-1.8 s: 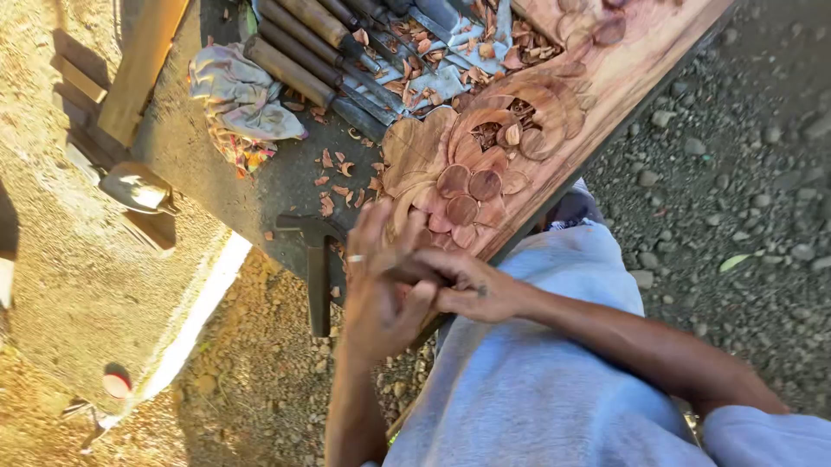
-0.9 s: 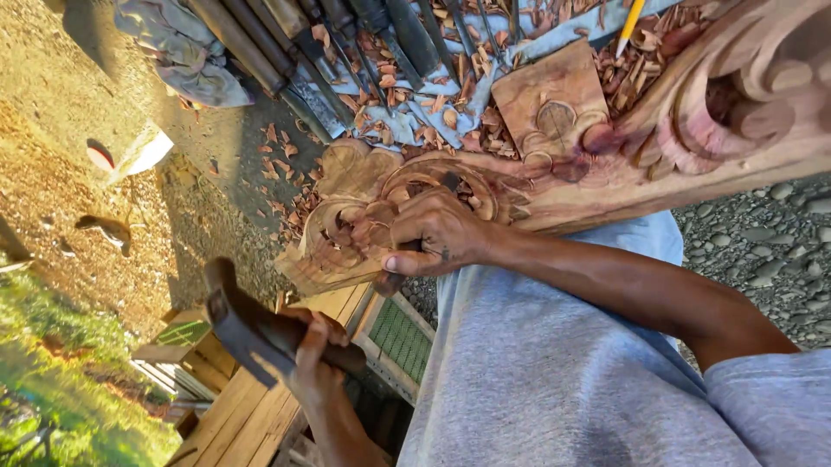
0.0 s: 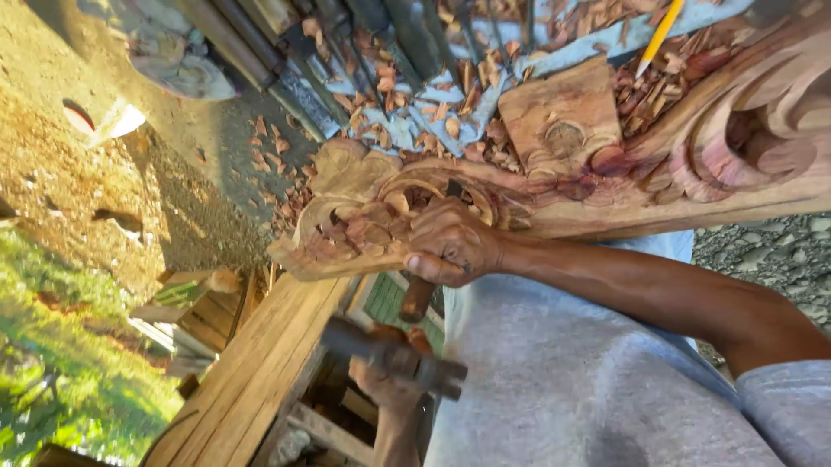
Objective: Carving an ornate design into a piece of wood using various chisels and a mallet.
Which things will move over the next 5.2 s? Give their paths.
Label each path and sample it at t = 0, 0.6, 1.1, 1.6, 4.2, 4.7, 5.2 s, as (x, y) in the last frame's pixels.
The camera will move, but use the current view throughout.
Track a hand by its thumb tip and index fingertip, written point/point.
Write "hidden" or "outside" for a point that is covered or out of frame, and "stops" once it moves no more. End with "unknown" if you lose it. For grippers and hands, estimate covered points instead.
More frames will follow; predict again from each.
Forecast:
dark claw hammer: (393, 359) (342, 370) (375, 348) (172, 209) (190, 190) stops
chisel with short brown handle: (428, 266) (418, 261) (438, 260) (469, 300) (414, 179) (364, 148) (318, 218)
left hand: (434, 328)/(412, 330) (375, 341)/(367, 338) (397, 328)/(385, 328) (211, 225)/(203, 224) (508, 312)/(536, 192) (387, 345)/(512, 250) (318, 303)/(330, 246)
right hand: (412, 260)/(446, 256) (399, 269)/(428, 267) (415, 282)/(443, 273) (449, 336)/(458, 315) unknown

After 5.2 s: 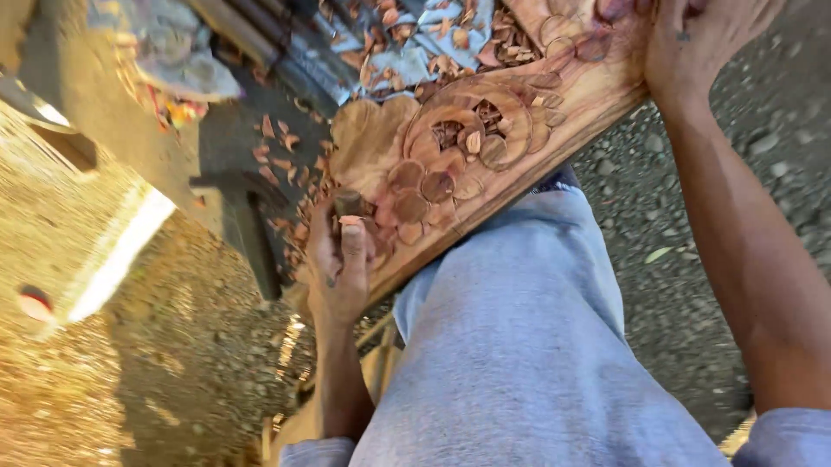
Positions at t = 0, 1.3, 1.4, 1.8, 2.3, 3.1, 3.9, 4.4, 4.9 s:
chisel with short brown handle: (348, 218) outside outside stops
wide chisel with long dark handle: hidden outside outside outside outside (476, 244) (488, 234) stops
left hand: (353, 221)/(358, 199) outside outside (425, 284)/(421, 277) (474, 325)/(463, 234) (456, 289)/(513, 247) unknown
right hand: (668, 1)/(687, 10) outside outside outside (635, 1)/(616, 28) (546, 279)/(507, 231) (529, 262)/(503, 225) (526, 262)/(502, 219) (541, 252)/(517, 210)

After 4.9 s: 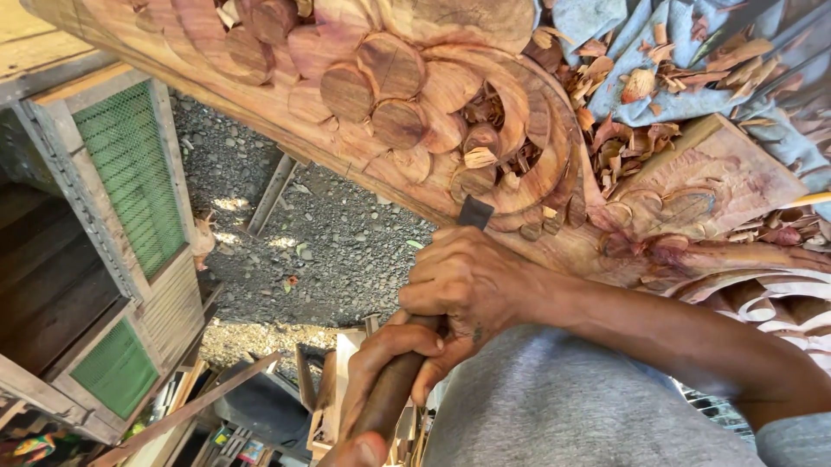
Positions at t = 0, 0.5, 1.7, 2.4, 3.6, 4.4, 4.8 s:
wide chisel with long dark handle: (415, 337) (470, 334) (812, 186) outside hidden hidden hidden
gouge with dark handle and shiny tip: outside outside outside outside outside (399, 325) (394, 299)
left hand: outside/(423, 395) outside/(481, 353) (474, 262)/(444, 209) (479, 267)/(456, 217) (329, 292)/(332, 231) (395, 357)/(394, 327) (385, 316)/(401, 298)
right hand: (428, 393)/(443, 310) (500, 404)/(484, 318) (759, 241)/(740, 225) outside outside (402, 359)/(378, 279) (400, 349)/(367, 268)

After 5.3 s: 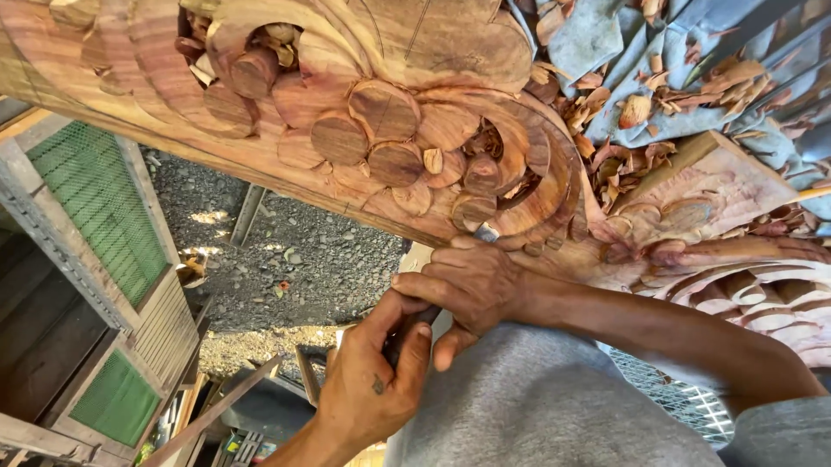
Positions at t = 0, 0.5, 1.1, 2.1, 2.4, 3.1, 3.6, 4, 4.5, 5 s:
gouge with dark handle and shiny tip: (426, 309) (444, 291) (421, 304) (446, 305) (461, 300) (462, 278) (471, 326) (433, 323) (434, 327) (446, 317)
left hand: (424, 327)/(431, 307) (449, 317)/(445, 313) (415, 320)/(421, 305) (448, 321)/(444, 309) (462, 319)/(455, 324) (457, 349)/(442, 332) (465, 358)/(457, 312) (427, 347)/(431, 342) (433, 344)/(423, 347) (446, 331)/(446, 320)
right hand: (440, 372)/(403, 275) (434, 338)/(444, 292) (445, 351)/(406, 279) (444, 356)/(445, 291) (438, 305)/(455, 292) (438, 271)/(458, 270) (462, 350)/(459, 295) (450, 377)/(412, 318) (445, 387)/(418, 315) (439, 368)/(424, 295)

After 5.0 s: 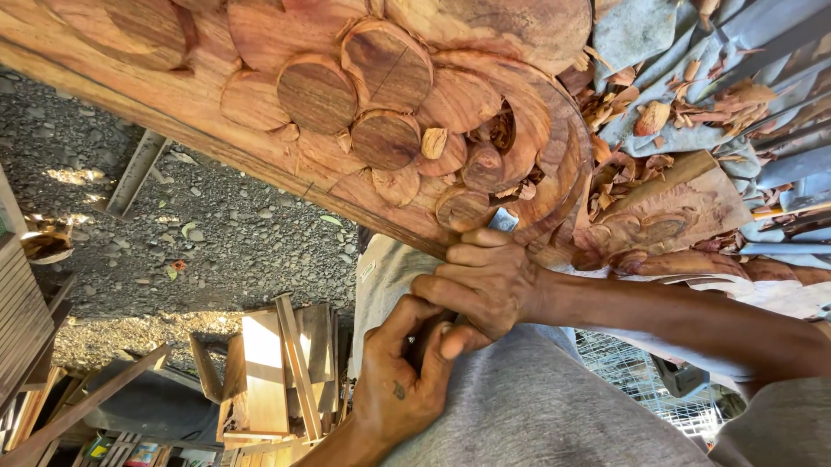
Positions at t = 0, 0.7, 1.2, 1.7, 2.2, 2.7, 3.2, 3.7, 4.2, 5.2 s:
gouge with dark handle and shiny tip: (448, 311) (455, 281) (426, 290) (455, 294) (467, 284) (441, 307) (443, 315) (442, 310) (462, 306) (475, 305)
left hand: (451, 327)/(449, 315) (457, 293)/(456, 297) (420, 303)/(428, 298) (450, 306)/(452, 306) (461, 297)/(464, 291) (432, 325)/(438, 318) (435, 325)/(440, 320) (430, 327)/(437, 323) (459, 319)/(457, 317) (466, 315)/(462, 316)
right hand: (443, 367)/(421, 287) (446, 295)/(456, 279) (430, 329)/(409, 253) (443, 355)/(435, 276) (449, 313)/(446, 263) (444, 374)/(411, 280) (450, 377)/(414, 280) (448, 379)/(409, 277) (447, 363)/(436, 290) (450, 362)/(466, 295)

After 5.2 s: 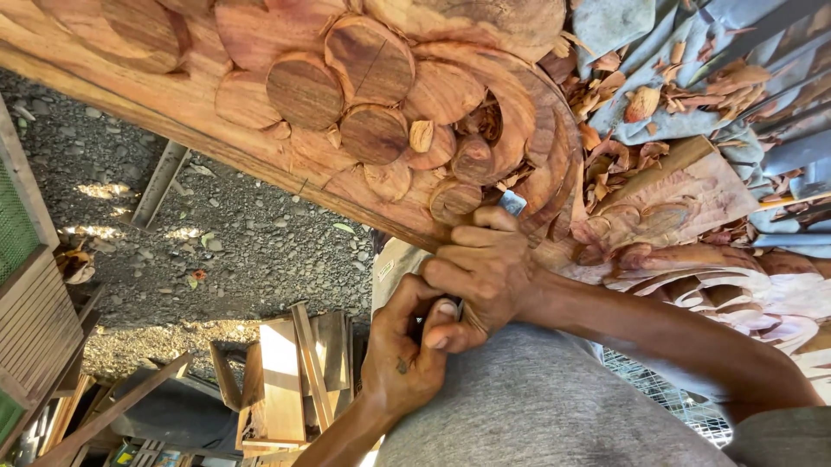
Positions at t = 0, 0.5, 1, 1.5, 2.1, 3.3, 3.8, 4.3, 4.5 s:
gouge with dark handle and shiny tip: (454, 296) (467, 271) (447, 289) (451, 268) (451, 259) (415, 312) (424, 297) (422, 312) (426, 305)
left hand: (446, 305)/(443, 307) (454, 304)/(452, 291) (432, 297)/(435, 301) (439, 288)/(444, 289) (438, 273)/(445, 273) (418, 330)/(421, 315) (427, 317)/(420, 319) (417, 324)/(419, 309) (432, 317)/(425, 307)
right hand: (426, 349)/(447, 287) (437, 311)/(429, 258) (424, 365)/(428, 273) (410, 332)/(433, 269) (417, 321)/(420, 245) (425, 359)/(387, 287) (407, 310)/(405, 283) (415, 360)/(392, 280) (414, 343)/(400, 276)

